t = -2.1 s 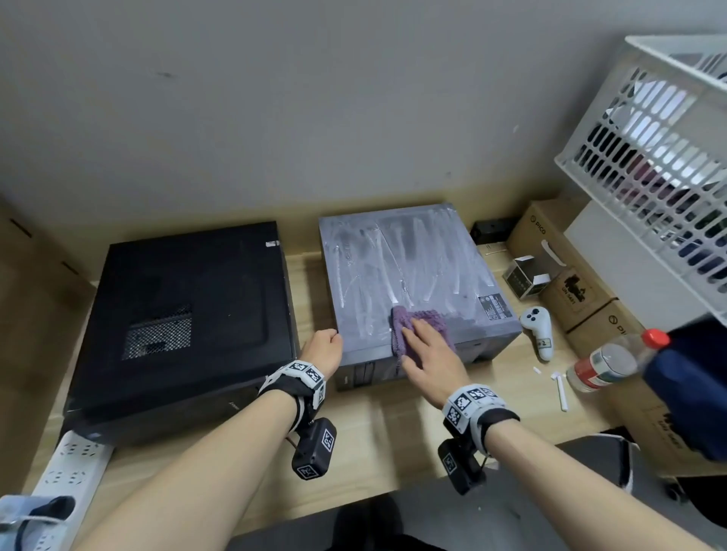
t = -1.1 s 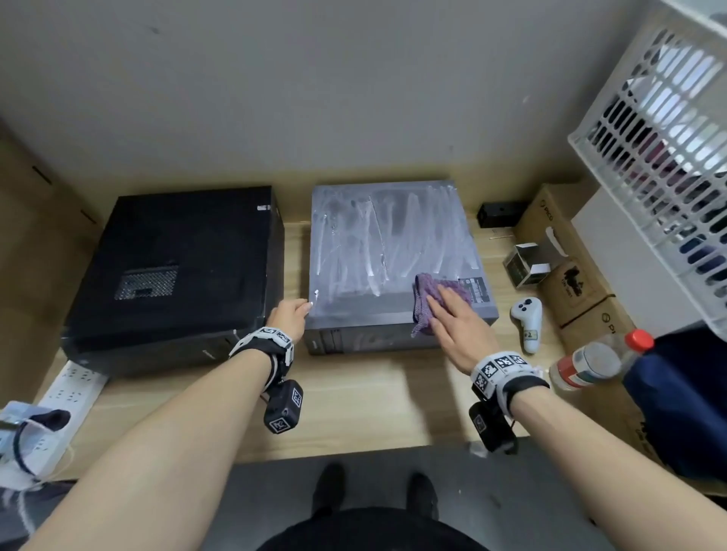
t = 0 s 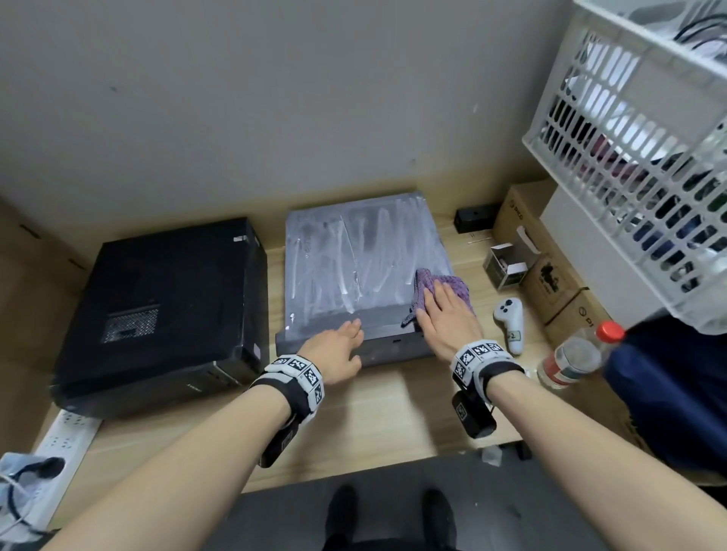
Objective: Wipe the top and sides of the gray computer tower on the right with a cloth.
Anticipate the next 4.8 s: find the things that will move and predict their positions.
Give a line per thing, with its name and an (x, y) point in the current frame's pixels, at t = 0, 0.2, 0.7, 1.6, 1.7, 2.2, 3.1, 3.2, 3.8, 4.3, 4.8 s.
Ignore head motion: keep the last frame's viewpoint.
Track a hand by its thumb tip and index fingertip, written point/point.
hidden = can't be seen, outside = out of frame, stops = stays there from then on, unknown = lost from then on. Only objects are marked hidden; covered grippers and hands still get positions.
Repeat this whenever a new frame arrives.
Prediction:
purple cloth: (440, 295) (411, 299) (436, 288) (401, 297) (371, 301) (287, 315) (302, 321) (316, 326) (315, 330) (360, 293) (312, 295)
left hand: (356, 354)/(363, 326) (356, 355)/(364, 327) (354, 356)/(359, 325) (301, 327)/(321, 312) (272, 325)/(289, 309) (244, 332)/(257, 316) (271, 333)/(279, 320) (275, 332)/(284, 322) (281, 334)/(292, 338) (306, 328)/(295, 337) (305, 351)/(295, 341)
right hand: (421, 309)/(428, 287) (390, 322)/(397, 298) (422, 300)/(425, 282) (372, 318)/(392, 290) (345, 322)/(365, 293) (265, 345)/(271, 319) (292, 345)/(296, 321) (312, 346)/(314, 322) (305, 353)/(308, 326) (337, 310)/(347, 288) (304, 311)/(303, 292)

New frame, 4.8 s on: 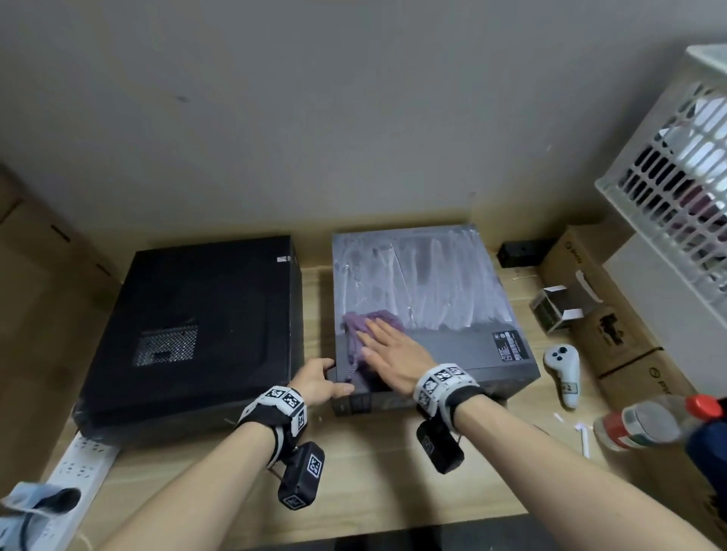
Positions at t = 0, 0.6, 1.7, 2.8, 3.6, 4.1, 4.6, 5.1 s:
purple cloth: (370, 332) (355, 347) (342, 347) (368, 339) (439, 315) (447, 321) (487, 319) (460, 316)
left hand: (357, 391)/(337, 373) (343, 401)/(331, 372) (320, 358)/(329, 348) (327, 354)/(337, 346) (377, 335)/(373, 305) (392, 371)/(383, 315) (386, 375)/(381, 316) (386, 374)/(380, 315)
right hand: (363, 350)/(359, 326) (346, 374)/(341, 345) (334, 374)/(332, 347) (354, 366)/(354, 335) (424, 329)/(426, 308) (425, 334)/(433, 312) (469, 325)/(474, 310) (454, 329)/(449, 307)

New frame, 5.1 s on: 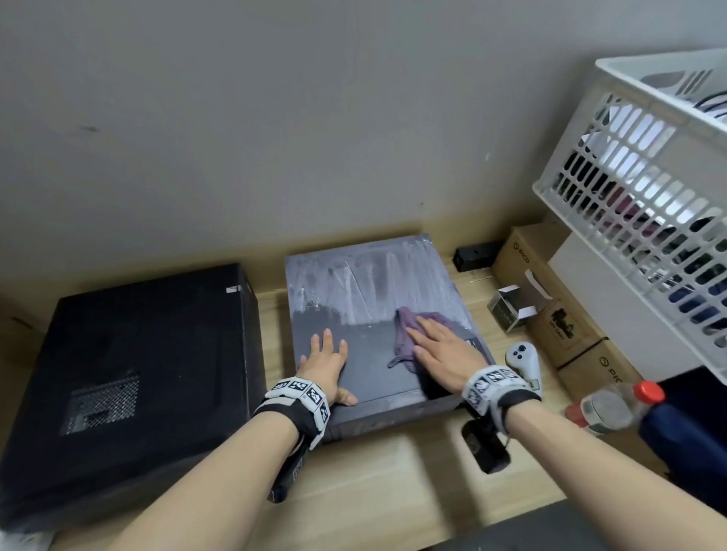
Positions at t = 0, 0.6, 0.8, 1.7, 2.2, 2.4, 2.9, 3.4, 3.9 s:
purple cloth: (420, 332) (399, 340) (463, 345) (449, 298) (462, 351) (463, 353) (440, 296) (446, 313) (435, 319)
left hand: (352, 402)/(340, 340) (353, 401)/(342, 339) (357, 395)/(344, 345) (395, 390)/(414, 333) (383, 404)/(405, 344) (382, 403)/(405, 343) (381, 401)/(404, 345) (381, 402)/(405, 345) (347, 391)/(339, 327)
right hand: (416, 346)/(409, 323) (395, 354)/(387, 331) (453, 360)/(450, 334) (440, 311)/(437, 290) (448, 369)/(449, 340) (449, 370)/(449, 343) (428, 309)/(427, 290) (434, 328)/(432, 306) (417, 333)/(421, 312)

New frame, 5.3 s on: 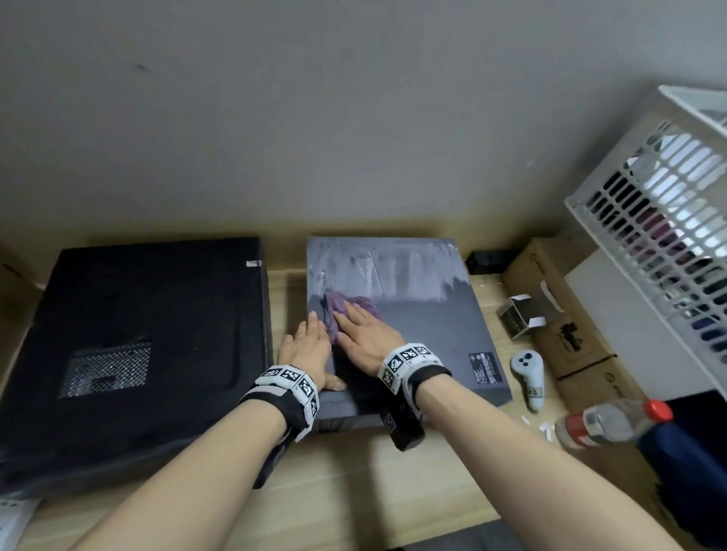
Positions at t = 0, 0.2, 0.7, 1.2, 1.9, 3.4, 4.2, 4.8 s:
purple cloth: (349, 310) (421, 315) (408, 293) (369, 291) (405, 297) (323, 326) (313, 263) (322, 386)
left hand: (345, 383)/(319, 314) (346, 383)/(319, 314) (344, 381)/(318, 313) (347, 385)/(319, 314) (344, 382)/(319, 313) (271, 327)/(275, 310) (255, 337)/(258, 307) (277, 357)/(281, 326)
right hand: (340, 330)/(339, 305) (413, 325)/(412, 305) (394, 305)/(396, 284) (359, 303)/(358, 286) (389, 309)/(392, 292) (316, 347)/(306, 325) (302, 278)/(299, 263) (317, 418)/(303, 387)

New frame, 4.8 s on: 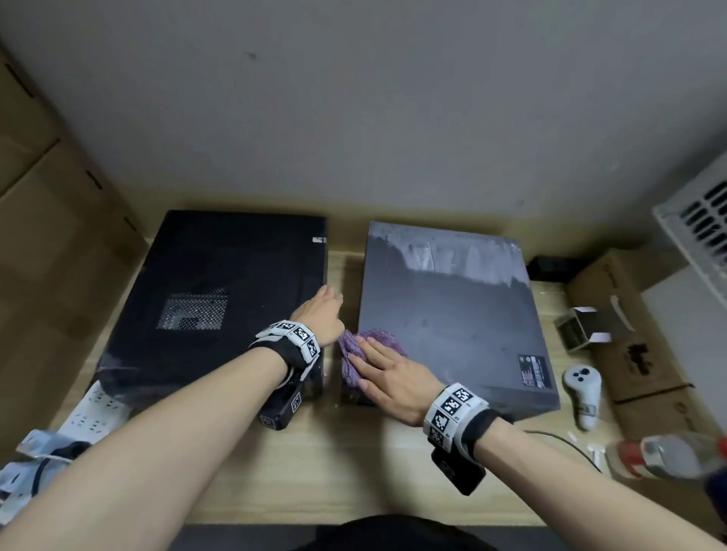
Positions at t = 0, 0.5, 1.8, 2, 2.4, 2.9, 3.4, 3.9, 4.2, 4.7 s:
purple cloth: (369, 354) (502, 368) (509, 248) (511, 257) (512, 298) (508, 257) (506, 239) (504, 289) (502, 289) (500, 238)
left hand: (331, 323)/(337, 298) (382, 323)/(396, 301) (439, 335)/(458, 281) stops
right hand: (362, 379)/(351, 354) (492, 381)/(486, 352) (498, 253)/(499, 242) (497, 264)/(498, 252) (498, 308)/(499, 290) (493, 264)/(496, 251) (488, 246)/(495, 232) (484, 301)/(492, 280) (488, 296)/(491, 279) (482, 244)/(488, 232)

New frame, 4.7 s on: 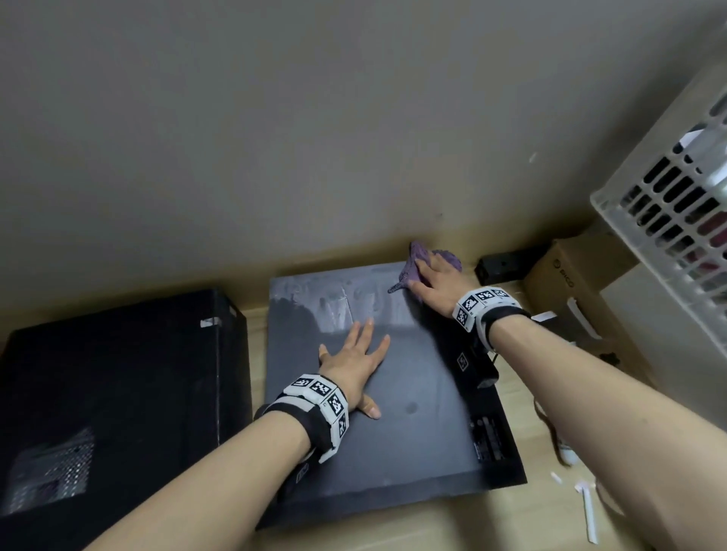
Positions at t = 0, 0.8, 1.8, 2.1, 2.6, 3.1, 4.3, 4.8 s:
purple cloth: (431, 266) (420, 349) (409, 286) (401, 337) (396, 318) (393, 271) (371, 301) (370, 271)
left hand: (372, 419)/(386, 338) (373, 421)/(387, 337) (375, 418)/(385, 339) (343, 390)/(327, 324) (296, 415)/(290, 328) (288, 416)/(291, 329) stops
right hand: (409, 281)/(418, 260) (406, 377)/(407, 334) (386, 305)/(392, 279) (381, 361)/(387, 327) (376, 339)/(384, 308) (373, 288)/(382, 263) (356, 323)/(360, 292) (349, 295)/(360, 266)

